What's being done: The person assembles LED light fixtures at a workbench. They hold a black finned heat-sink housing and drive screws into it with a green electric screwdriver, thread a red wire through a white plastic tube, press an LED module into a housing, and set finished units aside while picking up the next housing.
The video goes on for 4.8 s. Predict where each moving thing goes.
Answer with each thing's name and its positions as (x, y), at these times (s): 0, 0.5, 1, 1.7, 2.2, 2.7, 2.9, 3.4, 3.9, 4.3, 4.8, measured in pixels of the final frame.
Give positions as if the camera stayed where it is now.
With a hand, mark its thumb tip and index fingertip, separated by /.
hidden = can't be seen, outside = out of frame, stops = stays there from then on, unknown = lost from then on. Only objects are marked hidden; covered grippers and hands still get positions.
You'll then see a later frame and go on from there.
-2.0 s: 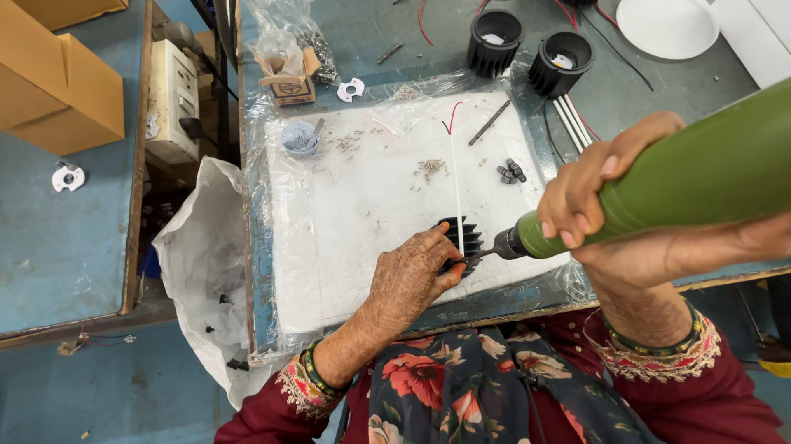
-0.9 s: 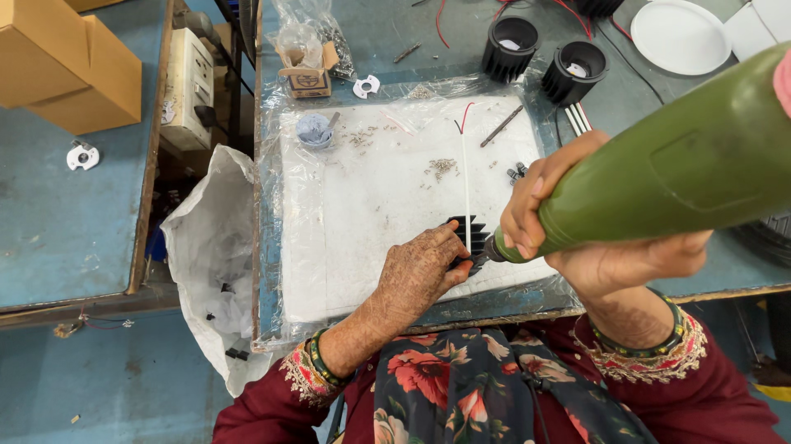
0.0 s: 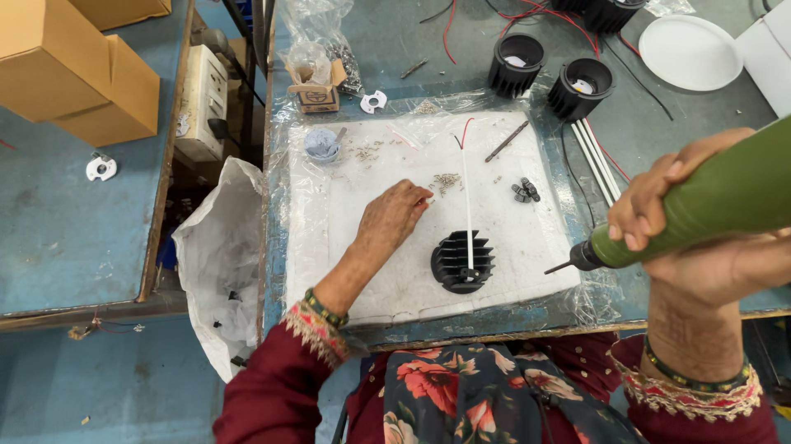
green electric screwdriver: (704, 200) (712, 205) (705, 196) (695, 199) (674, 194) (652, 190) (615, 151) (597, 146) (605, 144) (596, 130) (606, 143)
left hand: (428, 205)/(429, 197) (430, 202)/(429, 198) (455, 275)/(456, 266) (445, 284)/(456, 264) (456, 288)/(468, 260) (460, 293)/(464, 261) (468, 292)/(464, 261) (471, 287)/(464, 265) (469, 287)/(459, 262) (465, 284)/(454, 254) (456, 280)/(454, 264)
right hand: outside/(676, 183) outside/(666, 211) outside/(655, 212) outside/(658, 214) outside/(621, 209) outside/(593, 210) (719, 217)/(535, 189) (686, 202)/(521, 180) (691, 202)/(521, 175) (675, 184)/(513, 170) (687, 200)/(517, 173)

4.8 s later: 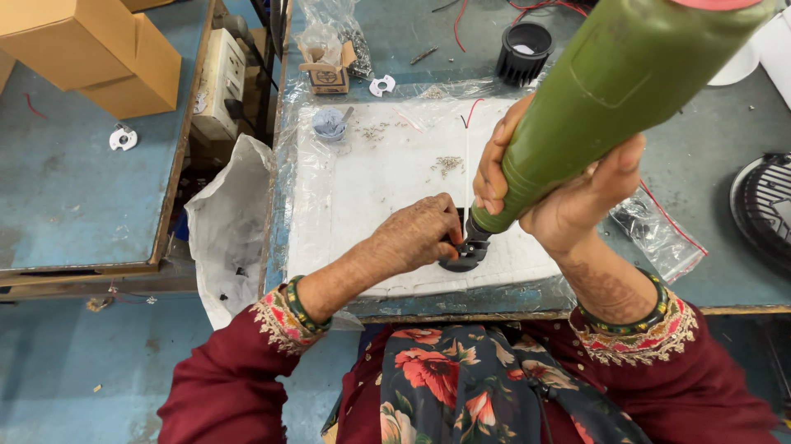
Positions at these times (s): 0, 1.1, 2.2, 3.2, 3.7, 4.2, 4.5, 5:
green electric screwdriver: (587, 105) (569, 113) (559, 127) (542, 197) (649, 174) (640, 180) (634, 162) (621, 158)
left hand: (453, 260)/(452, 245) (454, 249)/(454, 245) (453, 270)/(461, 244) (480, 280)/(460, 211) stops
right hand: (654, 152)/(507, 141) (635, 151)/(500, 144) (595, 186)/(476, 162) (568, 252)/(459, 216) (765, 210)/(584, 174) (759, 215)/(583, 183) (754, 200)/(561, 187) (608, 185)/(538, 207)

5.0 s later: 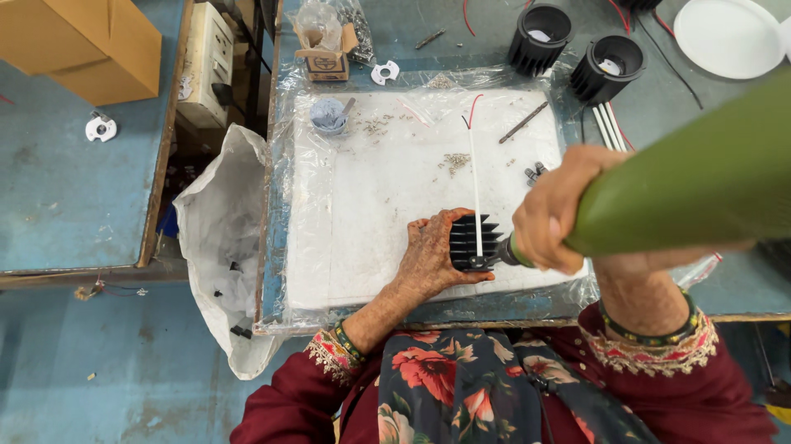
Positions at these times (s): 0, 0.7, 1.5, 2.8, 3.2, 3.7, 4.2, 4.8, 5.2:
green electric screwdriver: (674, 185) (673, 200) (777, 139) (756, 169) (746, 164) (729, 145) (721, 204) (717, 221) (722, 210)
black finned housing with white tube: (473, 243) (475, 243) (508, 222) (501, 226) (501, 226) (506, 229) stops
left hand: (492, 284)/(469, 213) (492, 284)/(468, 214) (522, 267)/(504, 194) (512, 263)/(508, 220) (513, 263)/(510, 221) (516, 264)/(512, 220) (516, 268)/(511, 227) stops
right hand: (658, 216)/(570, 230) (773, 261)/(578, 222) outside/(669, 174) outside/(680, 183) outside/(670, 184) outside/(635, 169) outside/(642, 203) (786, 268)/(624, 209) (781, 270)/(618, 205)

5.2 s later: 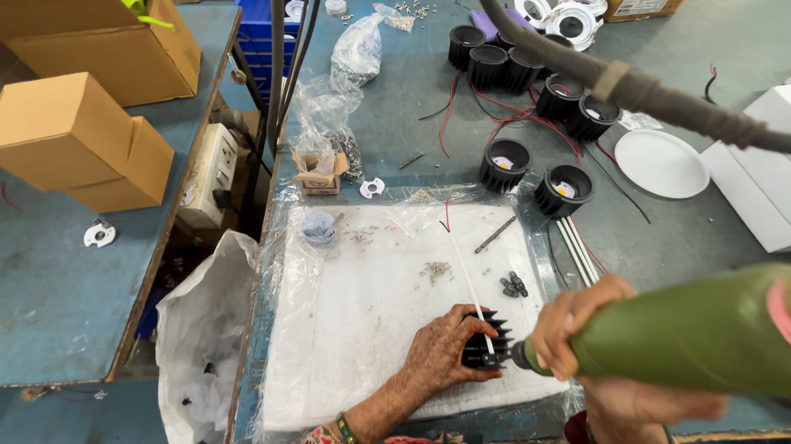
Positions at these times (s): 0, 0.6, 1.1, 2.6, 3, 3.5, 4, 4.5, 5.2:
green electric screwdriver: (674, 339) (663, 311) (667, 318) (724, 308) (707, 307) (692, 300) (688, 333) (687, 346) (684, 353)
right hand: (735, 407)/(585, 325) (722, 377)/(583, 315) (725, 372)/(586, 311) outside/(614, 306) outside/(610, 306) outside/(597, 308) (785, 406)/(605, 321) (769, 421)/(602, 325) outside/(606, 329)

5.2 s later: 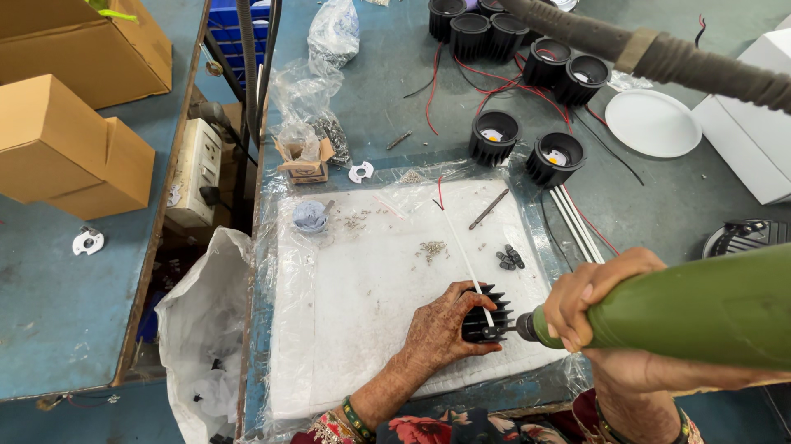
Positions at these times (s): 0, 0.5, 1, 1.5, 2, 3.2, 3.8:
green electric screwdriver: (680, 311) (680, 307) (681, 305) (682, 290) (686, 313) (647, 140) (666, 110)
black finned housing with white tube: (486, 314) (486, 314) (486, 315) (486, 313) (486, 318) (498, 294) (507, 292)
left hand: (498, 351)/(488, 308) (498, 351)/(488, 308) (498, 351)/(488, 308) (499, 350)/(488, 308) (500, 354)/(491, 313) (505, 331)/(499, 278) (521, 324)/(513, 266)
right hand: (788, 384)/(602, 294) (768, 376)/(602, 294) (773, 374)/(604, 293) (790, 357)/(603, 282) (766, 376)/(614, 292) outside/(621, 189) (704, 131)/(685, 115)

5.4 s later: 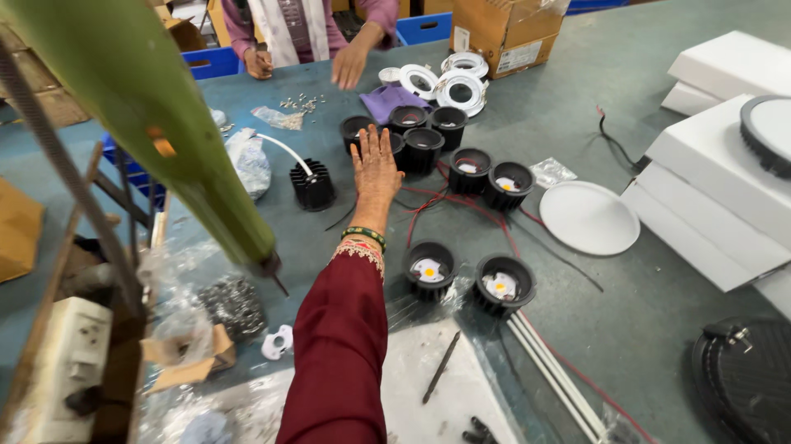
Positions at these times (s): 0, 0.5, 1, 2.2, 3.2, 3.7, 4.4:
black housing with LED and wires: (392, 149) (386, 158) (426, 226) outside outside outside outside
black housing with LED and wires: (356, 132) (351, 138) (382, 203) (396, 225) stops
left hand: (414, 169)/(386, 98) (402, 178)/(388, 149) (428, 240)/(432, 213) outside outside outside outside

